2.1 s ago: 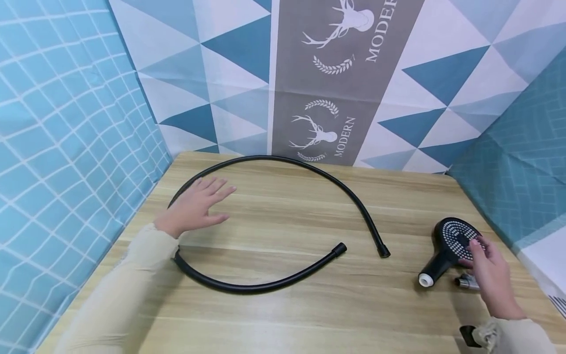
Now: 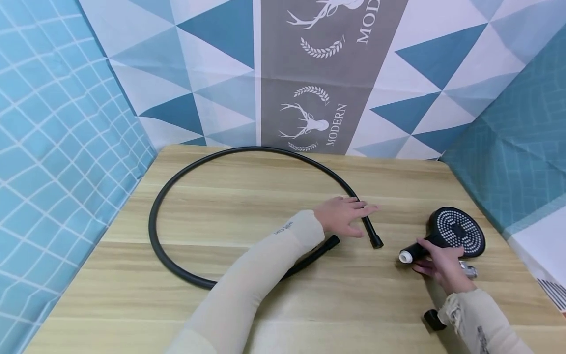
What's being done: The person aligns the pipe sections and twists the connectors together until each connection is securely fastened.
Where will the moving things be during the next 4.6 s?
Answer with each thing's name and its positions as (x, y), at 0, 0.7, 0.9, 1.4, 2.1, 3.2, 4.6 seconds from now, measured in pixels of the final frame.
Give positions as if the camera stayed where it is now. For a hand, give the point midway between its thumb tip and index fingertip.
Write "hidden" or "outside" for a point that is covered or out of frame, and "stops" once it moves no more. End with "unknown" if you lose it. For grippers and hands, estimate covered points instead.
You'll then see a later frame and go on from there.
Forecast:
black flexible shower hose: (164, 189) (164, 189) (165, 189) (165, 190) (166, 188) (165, 189) (152, 192)
black handheld shower head: (447, 236) (446, 234) (446, 234) (445, 233) (442, 230) (435, 223) (430, 182)
left hand: (369, 222) (373, 233) (371, 235) (366, 242) (361, 247) (380, 233) (377, 188)
right hand: (442, 246) (431, 247) (438, 246) (441, 246) (438, 244) (426, 235) (428, 205)

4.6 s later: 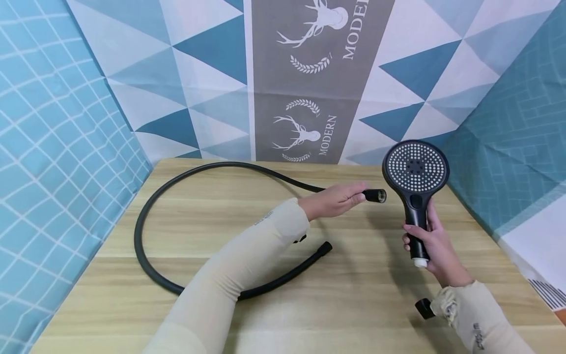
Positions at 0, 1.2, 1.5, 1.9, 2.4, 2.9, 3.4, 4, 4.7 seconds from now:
black handheld shower head: (416, 186) (444, 159) (453, 159) (471, 160) (486, 147) (491, 152) (502, 159) (512, 175) (506, 169)
left hand: (366, 193) (359, 196) (355, 202) (349, 204) (342, 211) (334, 214) stops
right hand: (416, 208) (425, 190) (428, 188) (437, 185) (433, 180) (426, 186) (434, 190) (435, 201) (428, 199)

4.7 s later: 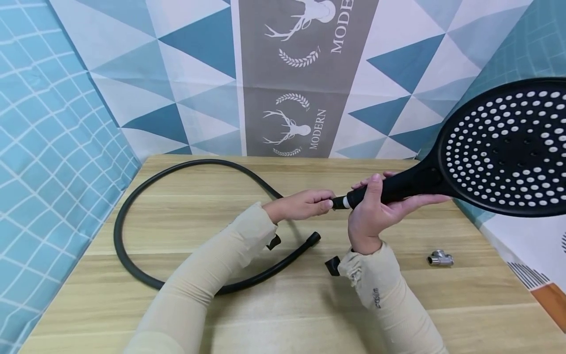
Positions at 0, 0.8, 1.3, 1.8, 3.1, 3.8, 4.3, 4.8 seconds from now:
black handheld shower head: (485, 158) (480, 144) (475, 135) (477, 133) (490, 129) stops
left hand: (328, 208) (330, 199) (334, 196) (332, 198) (337, 195) (337, 193) (338, 193) (344, 191)
right hand: (413, 189) (409, 175) (409, 169) (411, 166) (422, 161) stops

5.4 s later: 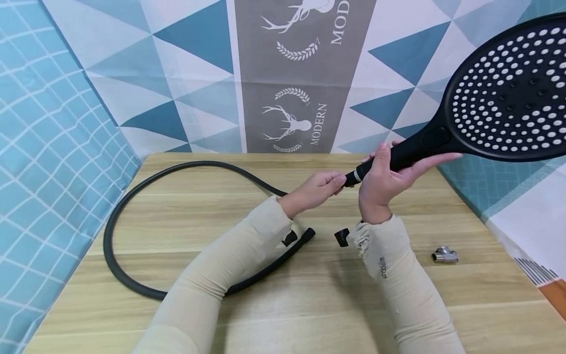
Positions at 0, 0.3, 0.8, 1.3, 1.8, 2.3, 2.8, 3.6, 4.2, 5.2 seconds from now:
black handheld shower head: (489, 109) (495, 109) (485, 100) (497, 104) (498, 103) (503, 100) (508, 104) (507, 110) (506, 98) (504, 87)
left hand: (338, 185) (342, 184) (343, 188) (344, 183) (344, 185) (345, 189) (347, 192) (351, 189) (353, 186) (352, 184)
right hand: (420, 148) (425, 148) (418, 143) (429, 145) (428, 145) (440, 144) (442, 146) (438, 146) (438, 140) (442, 131)

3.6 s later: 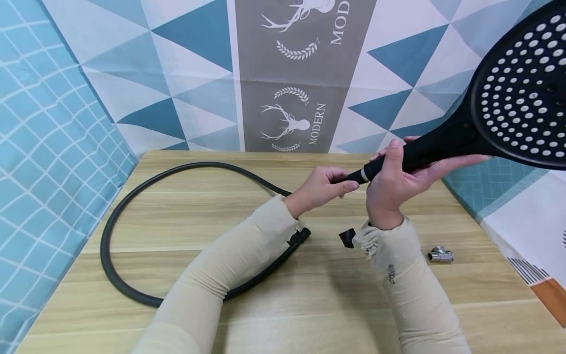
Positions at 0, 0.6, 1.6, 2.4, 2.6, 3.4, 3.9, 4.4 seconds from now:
black handheld shower head: (509, 110) (508, 98) (507, 88) (518, 103) (522, 101) (506, 95) (512, 97) (506, 93)
left hand: (352, 188) (353, 186) (353, 183) (349, 184) (356, 184) (359, 180) (365, 179) (360, 183)
right hand: (440, 146) (440, 140) (444, 130) (448, 142) (453, 141) (445, 136) (449, 139) (444, 136)

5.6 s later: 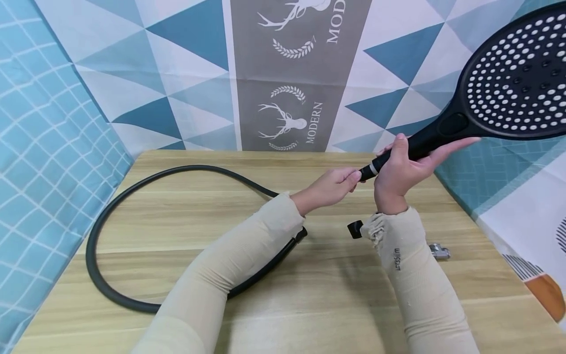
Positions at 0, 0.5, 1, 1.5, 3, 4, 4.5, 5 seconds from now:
black handheld shower head: (495, 93) (501, 97) (499, 88) (503, 87) (504, 88) (505, 78) (491, 70) (497, 71)
right hand: (438, 134) (444, 135) (443, 130) (445, 130) (445, 132) (447, 124) (438, 121) (445, 116)

